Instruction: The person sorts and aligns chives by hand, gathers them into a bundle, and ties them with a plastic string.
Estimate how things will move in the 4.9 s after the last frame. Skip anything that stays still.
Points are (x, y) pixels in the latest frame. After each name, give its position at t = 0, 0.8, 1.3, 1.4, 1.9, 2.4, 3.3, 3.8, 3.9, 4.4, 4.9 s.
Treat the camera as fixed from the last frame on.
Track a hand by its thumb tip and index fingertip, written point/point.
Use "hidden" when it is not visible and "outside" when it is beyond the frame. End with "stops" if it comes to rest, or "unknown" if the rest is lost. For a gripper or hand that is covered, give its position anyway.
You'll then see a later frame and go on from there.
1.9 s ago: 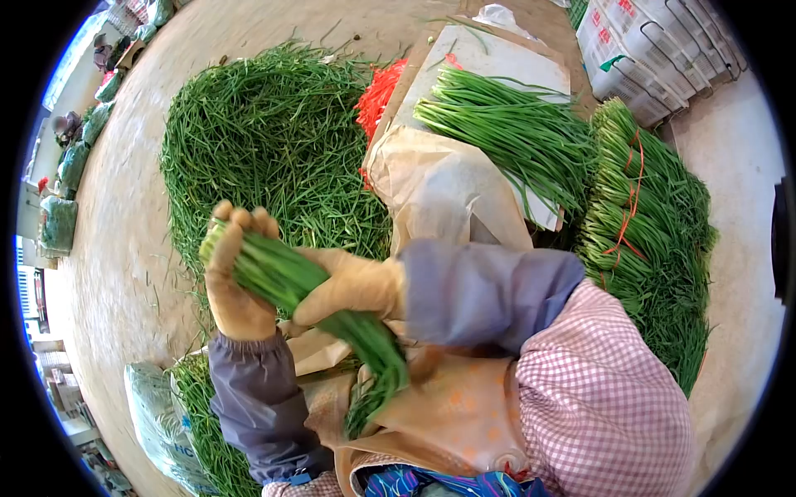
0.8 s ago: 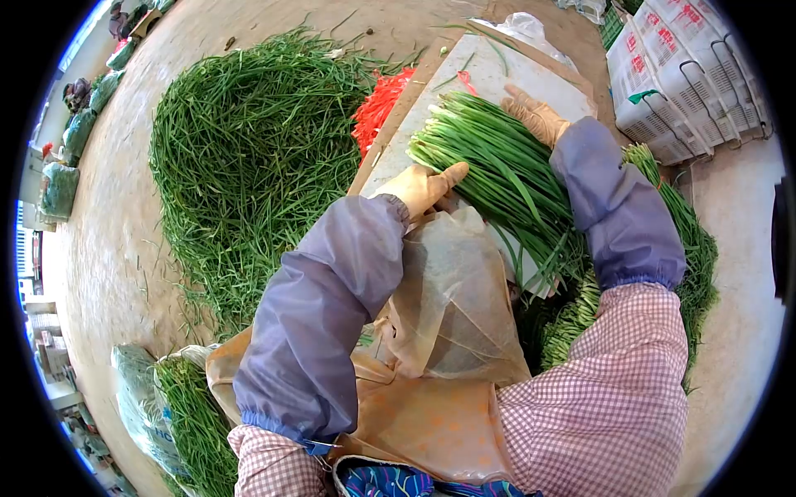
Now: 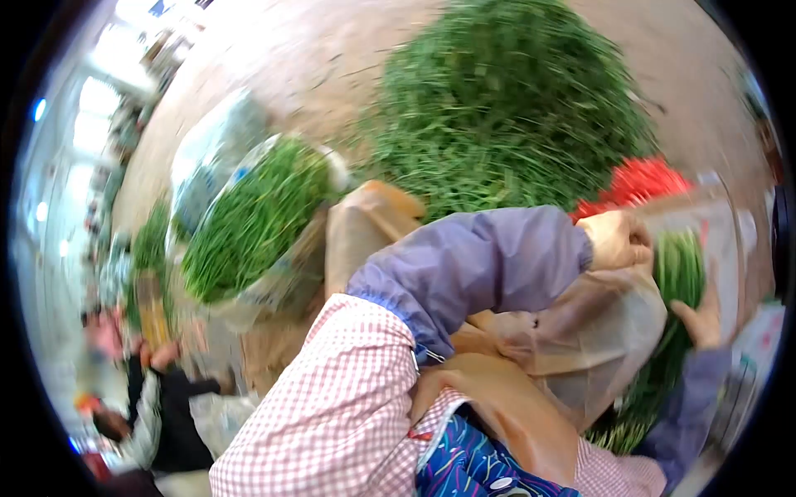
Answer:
bunch of chives: hidden hidden (304, 184) (305, 184) (296, 187) (305, 186) (301, 218) (309, 218) (307, 222) (318, 217) (392, 103)
left hand: (646, 256)/(643, 243) (286, 190)/(272, 174) (311, 194)/(287, 169) (307, 195)/(289, 170) (291, 193)/(286, 170) (308, 210)/(296, 173) (292, 189)/(298, 182) (311, 205)/(314, 197) (289, 194)/(292, 182) (323, 217)/(327, 217) (286, 200)/(294, 191)
right hand: (681, 298)/(710, 250) (326, 167)/(330, 168) (331, 171)/(332, 174) (332, 170)/(333, 174) (340, 174)/(339, 167) (297, 188)/(321, 157) (326, 193)/(334, 183) (307, 194)/(317, 176) (308, 194)/(316, 179) (333, 158)/(340, 147) (438, 18)/(447, 5)

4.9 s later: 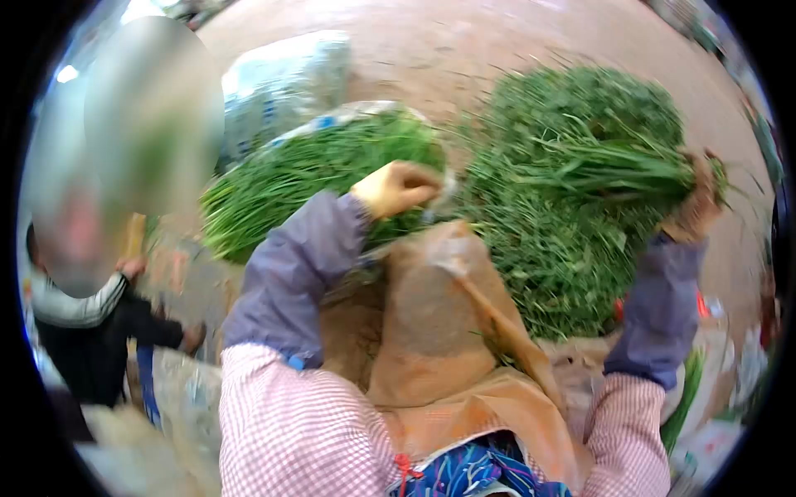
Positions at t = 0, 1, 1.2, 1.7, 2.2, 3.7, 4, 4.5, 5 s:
bunch of chives: (609, 174) (520, 358) (525, 354) (539, 337) (547, 336) (613, 158) (586, 243) (455, 281) (479, 313)
left hand: (430, 194)/(439, 187) (566, 288)/(581, 171) (595, 280)/(598, 267) (531, 338)/(549, 315) (542, 412)/(557, 376) (608, 182)/(601, 178) (534, 295)/(541, 256) (388, 356)/(402, 344) (406, 375)/(420, 352)
right hand: (697, 158)/(700, 149) (662, 273)/(652, 247) (667, 262)/(654, 238) (650, 246)/(643, 230) (629, 245)/(622, 238) (573, 259)/(549, 240) (632, 257)/(597, 222) (583, 211)/(576, 210) (597, 276)/(617, 210)

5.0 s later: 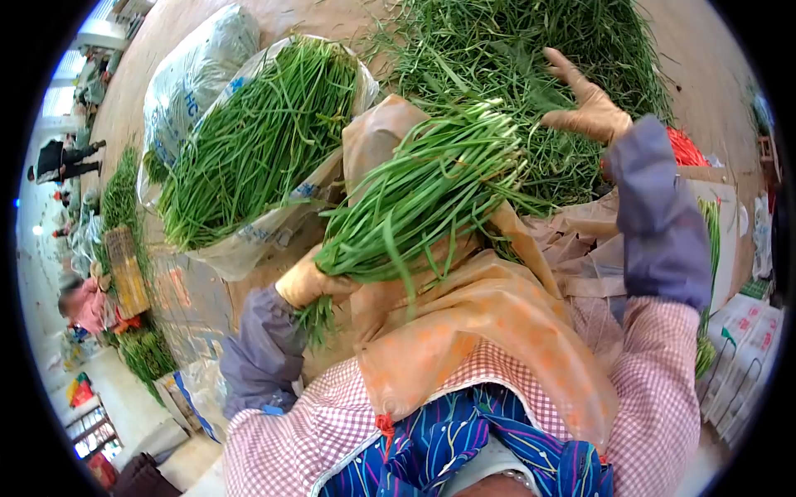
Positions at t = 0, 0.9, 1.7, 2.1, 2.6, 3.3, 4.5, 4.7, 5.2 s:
bunch of chives: (417, 199) (408, 208) (415, 206) (417, 199) (414, 187) (418, 181) stops
left hand: (358, 289)/(367, 260) (362, 284)/(374, 270) (362, 302)/(389, 294) (358, 300)/(391, 285) (349, 292)/(387, 279) (352, 287)/(385, 273) (349, 287)/(378, 273) (348, 283)/(370, 278) (348, 282)/(388, 262)
right hand: (547, 124)/(546, 48) (608, 88)/(615, 80) (602, 131)/(599, 123) (472, 186)/(465, 173) (500, 216)/(515, 242) (499, 128)/(498, 133) (570, 102)/(556, 100) (512, 155)/(493, 144) (500, 132)/(493, 118)

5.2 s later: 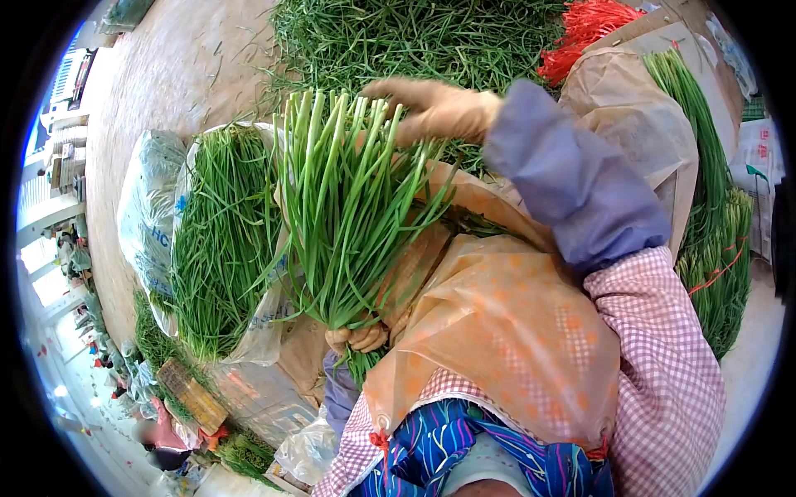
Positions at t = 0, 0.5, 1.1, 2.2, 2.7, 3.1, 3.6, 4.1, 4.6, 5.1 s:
bunch of chives: (348, 211) (349, 217) (352, 216) (348, 218) (351, 209) (313, 199) (334, 182) (347, 183) (382, 244) (388, 256)
left hand: (339, 334)/(363, 301) (340, 338)/(354, 311) (341, 337)/(354, 317) (340, 345)/(363, 314) (339, 334)/(360, 300) (352, 239)/(371, 217) (373, 231)/(384, 238) (364, 280)/(367, 269) (357, 337)/(354, 312) (357, 344)/(348, 302)
right hand: (383, 127)/(375, 114) (452, 41)/(449, 42) (481, 43)/(472, 49) (539, 39)/(535, 34) (522, 42)/(512, 40) (369, 251)/(353, 242) (434, 160)/(416, 125) unknown

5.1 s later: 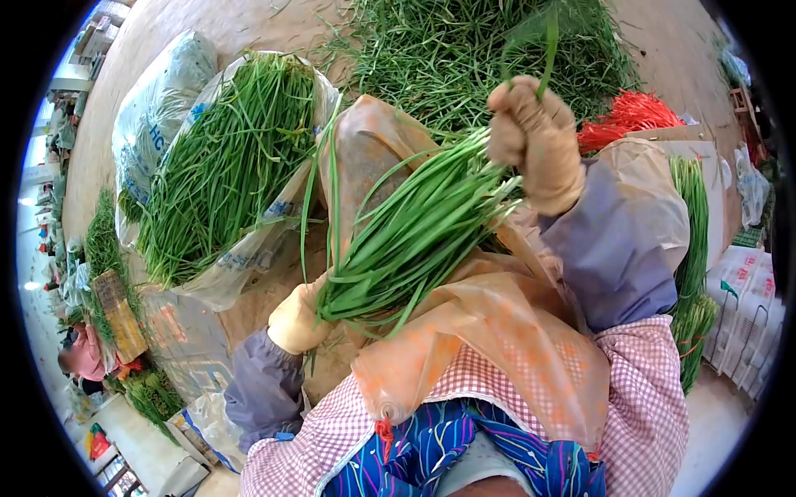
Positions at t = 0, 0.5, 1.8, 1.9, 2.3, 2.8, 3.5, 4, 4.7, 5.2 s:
bunch of chives: (410, 236) (419, 247) (491, 34) (514, 13) (437, 213) (461, 237) (495, 224) (493, 233) (485, 224) (492, 230)
left hand: (347, 313)/(352, 267) (355, 318)/(361, 261) outside outside (361, 312)/(368, 246) (392, 222)/(361, 109) (496, 277)/(508, 232) (496, 279)/(504, 234) (494, 279)/(493, 238) (485, 279)/(499, 234)
right hand: (518, 91)/(498, 107) (440, 173)/(430, 167) (528, 125)/(518, 127) (492, 151)/(481, 167) (476, 135)/(443, 139) (519, 117)/(444, 117) (614, 80)/(601, 72) (539, 132)/(523, 116) (468, 240)/(462, 226) (654, 140)/(644, 118)

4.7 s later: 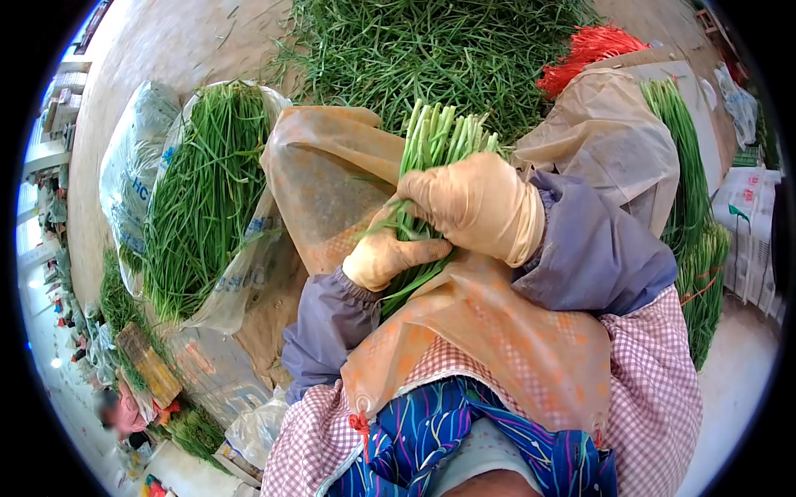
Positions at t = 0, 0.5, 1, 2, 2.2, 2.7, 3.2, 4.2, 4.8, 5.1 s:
bunch of chives: (433, 193) (437, 197) (434, 194) (432, 195) (431, 195) (425, 191) (441, 182) (424, 190) (418, 191) (412, 198)
left hand: (452, 247)/(448, 205) (437, 250)/(450, 200) (424, 257)/(445, 204) (425, 253)/(446, 199) (420, 252)/(442, 199) (414, 248)/(435, 198) (425, 240)/(452, 195) (422, 238)/(438, 187) (435, 231)/(445, 185) (430, 233)/(440, 186)
right hand: (409, 213)/(399, 201) (589, 53)/(574, 35) (487, 141)/(482, 147) (521, 44)/(512, 49) (475, 100)/(475, 122) (637, 37)/(634, 30) unknown

